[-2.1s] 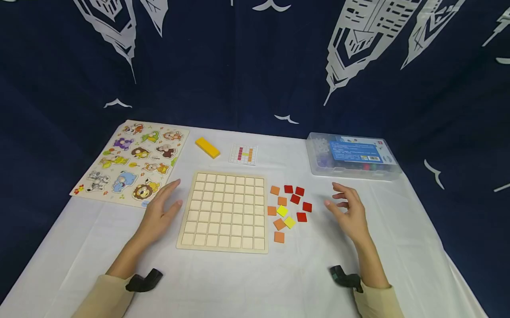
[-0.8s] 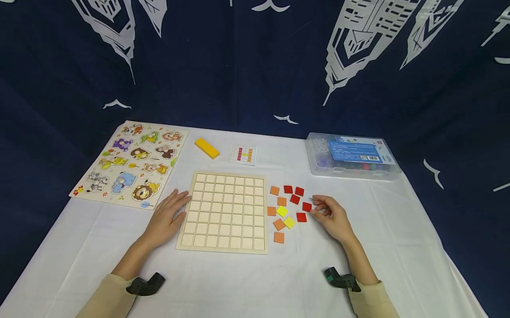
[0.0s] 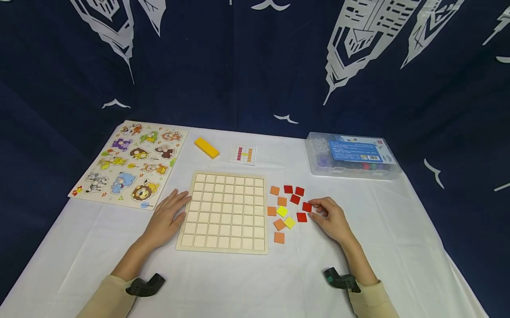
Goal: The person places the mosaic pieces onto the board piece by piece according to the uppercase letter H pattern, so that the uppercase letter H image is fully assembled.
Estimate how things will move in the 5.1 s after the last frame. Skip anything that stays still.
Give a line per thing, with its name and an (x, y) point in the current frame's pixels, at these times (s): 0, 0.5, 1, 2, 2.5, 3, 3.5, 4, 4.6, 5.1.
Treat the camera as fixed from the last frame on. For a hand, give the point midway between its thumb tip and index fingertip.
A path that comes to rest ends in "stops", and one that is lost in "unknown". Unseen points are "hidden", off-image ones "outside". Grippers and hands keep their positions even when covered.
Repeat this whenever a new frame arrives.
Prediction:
red square tile: (307, 207) (307, 207) (307, 207) (281, 182) (231, 177) (220, 186) stops
right hand: (315, 208) (315, 209) (315, 209) (289, 184) (240, 178) (227, 185) (227, 187) (227, 187) (263, 189) (309, 203)

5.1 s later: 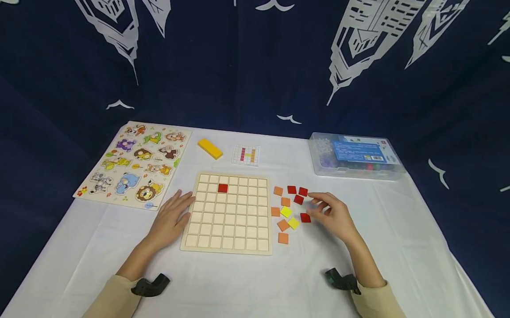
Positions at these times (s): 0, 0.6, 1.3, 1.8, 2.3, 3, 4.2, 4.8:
red square tile: (305, 217) (305, 217) (306, 218) (306, 217) (306, 216) (252, 191) (221, 197) (221, 198)
right hand: (313, 203) (317, 213) (314, 216) (313, 218) (314, 218) (260, 192) (229, 198) (266, 186)

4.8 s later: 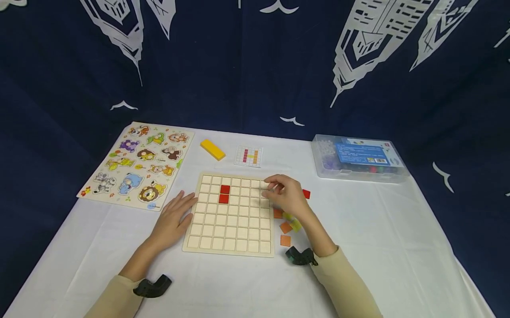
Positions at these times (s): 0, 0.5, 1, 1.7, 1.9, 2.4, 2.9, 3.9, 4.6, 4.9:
red square tile: (301, 202) (301, 202) (301, 201) (301, 201) (301, 201) (301, 202) (286, 193) (223, 207) stops
right hand: (269, 188) (307, 196) (310, 200) (309, 203) (309, 203) (310, 204) (293, 196) (230, 209) (249, 198) (281, 189)

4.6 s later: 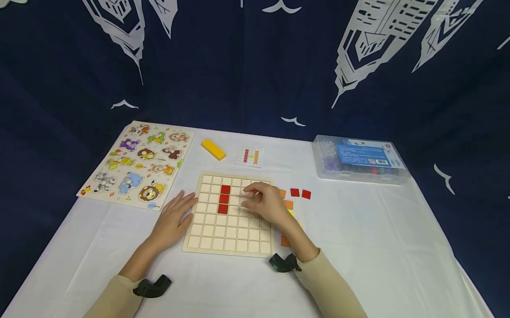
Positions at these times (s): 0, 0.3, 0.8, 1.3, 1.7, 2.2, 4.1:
red square tile: (306, 194) (306, 194) (306, 194) (306, 194) (306, 194) (306, 193) (224, 215)
right hand: (250, 199) (281, 189) (307, 189) (312, 191) (313, 193) (313, 194) (230, 217)

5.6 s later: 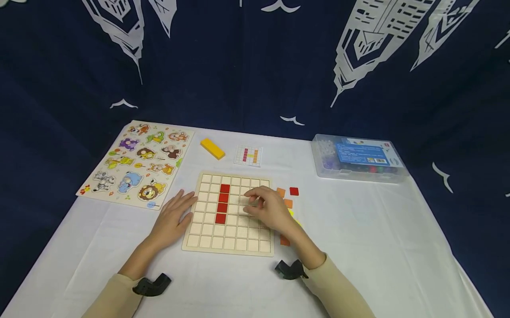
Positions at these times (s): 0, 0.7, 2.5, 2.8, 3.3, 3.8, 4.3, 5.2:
red square tile: (294, 191) (294, 191) (294, 191) (294, 191) (294, 191) (298, 190) (256, 206) (219, 230)
right hand: (251, 203) (301, 188) (302, 191) (302, 192) (302, 193) (304, 192) (264, 209) (227, 231)

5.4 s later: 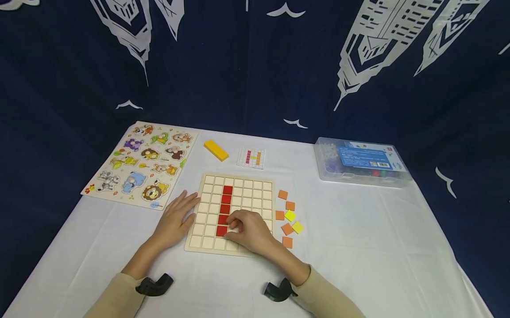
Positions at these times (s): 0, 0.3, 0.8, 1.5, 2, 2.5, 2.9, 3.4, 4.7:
yellow square tile: (290, 216) (290, 216) (290, 216) (291, 215) (291, 215) (291, 215) (291, 215) (290, 211) (236, 209)
right hand: (232, 230) (257, 219) (299, 214) (300, 217) (298, 219) (297, 219) (298, 218) (297, 214) (243, 211)

